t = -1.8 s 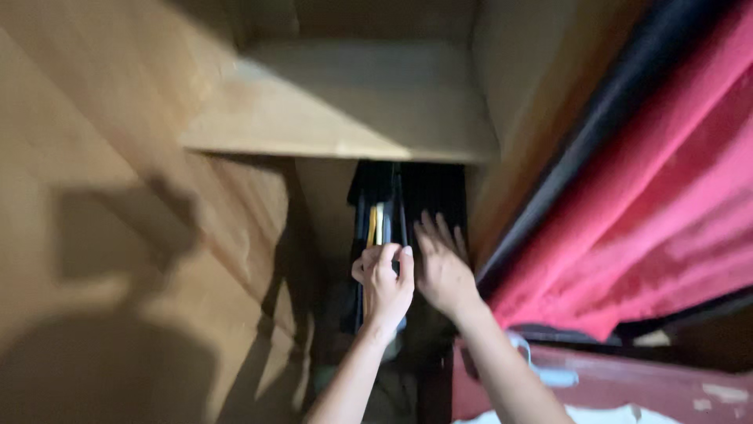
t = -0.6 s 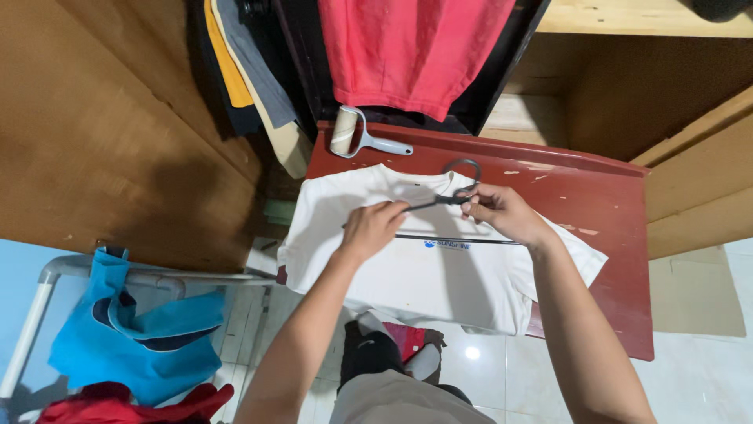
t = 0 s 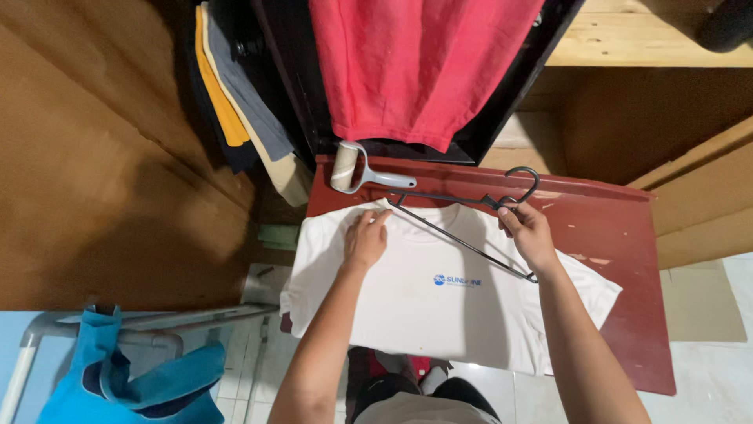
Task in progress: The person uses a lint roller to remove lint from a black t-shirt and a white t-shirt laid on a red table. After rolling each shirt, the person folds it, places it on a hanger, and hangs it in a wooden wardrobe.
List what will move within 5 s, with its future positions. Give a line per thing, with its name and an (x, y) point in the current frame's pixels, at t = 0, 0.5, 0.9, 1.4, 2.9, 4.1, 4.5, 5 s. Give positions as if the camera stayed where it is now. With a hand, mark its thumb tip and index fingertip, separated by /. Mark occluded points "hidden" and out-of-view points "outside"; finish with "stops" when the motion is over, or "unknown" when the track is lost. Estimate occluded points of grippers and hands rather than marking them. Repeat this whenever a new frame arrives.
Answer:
white t-shirt: (438, 294) (426, 291) (432, 293) (446, 313) (358, 334) (354, 358) (364, 362) (369, 380)
black plastic hanger: (482, 212) (463, 205) (455, 206) (433, 222) (333, 276) (315, 309) (355, 295) (351, 343)
left hand: (383, 228)/(388, 213) (372, 210)/(369, 210) (381, 213)/(377, 210) (423, 246)/(420, 242) (308, 287)/(306, 270) (285, 328)/(282, 312) (230, 315)/(232, 302) (296, 384)/(286, 360)
right hand: (502, 210)/(498, 211) (483, 205)/(480, 206) (469, 205)/(465, 201) (440, 226)/(436, 224) (420, 340)/(413, 320) (410, 329)/(417, 318) (435, 327)/(433, 319) (442, 354)/(439, 349)

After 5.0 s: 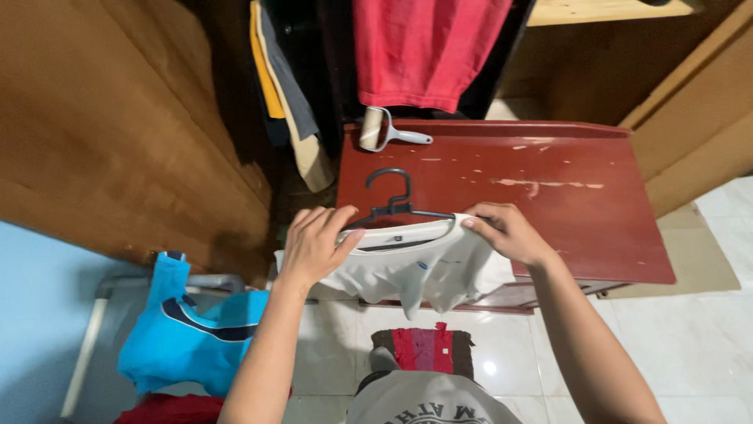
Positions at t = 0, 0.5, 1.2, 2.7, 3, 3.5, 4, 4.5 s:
white t-shirt: (406, 271) (447, 290) (392, 302) (225, 99) (223, 85) outside outside (200, 48)
black plastic hanger: (393, 212) (459, 258) (372, 265) outside outside outside outside outside
left hand: (356, 234)/(346, 218) (378, 240)/(367, 248) (334, 227)/(322, 219) (202, 60)/(194, 49) (213, 32)/(206, 21) outside (220, 21)/(204, 1) (206, 74)/(192, 55)
right hand: (465, 222)/(462, 225) (531, 289)/(528, 273) (435, 271)/(450, 272) (223, 38)/(212, 16) (232, 36)/(220, 7) (239, 57)/(229, 26) (248, 56)/(240, 28) (263, 71)/(259, 66)

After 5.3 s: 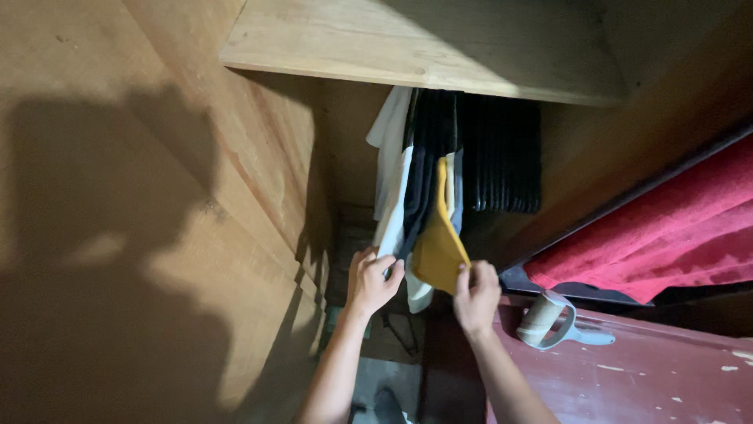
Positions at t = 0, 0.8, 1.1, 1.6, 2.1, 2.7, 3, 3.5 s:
white t-shirt: (393, 194) (392, 179) (364, 189) (369, 204) (388, 205) (391, 175) (386, 180) (397, 189)
yellow shirt: (440, 236) (436, 198) (431, 191) (431, 190) (439, 218) stops
left hand: (399, 260)/(394, 260) (387, 244)/(408, 220) (352, 237)/(351, 213) (349, 255)/(354, 230) (394, 269)/(401, 258) (412, 256)/(389, 225) (411, 262)/(398, 251) (390, 323)/(386, 323)
right hand: (462, 265)/(466, 268) (426, 245)/(423, 235) (403, 226)/(430, 226) (413, 232)/(420, 234) (427, 280)/(421, 280) (431, 249)/(437, 251) (423, 275)/(433, 280) (411, 327)/(410, 323)

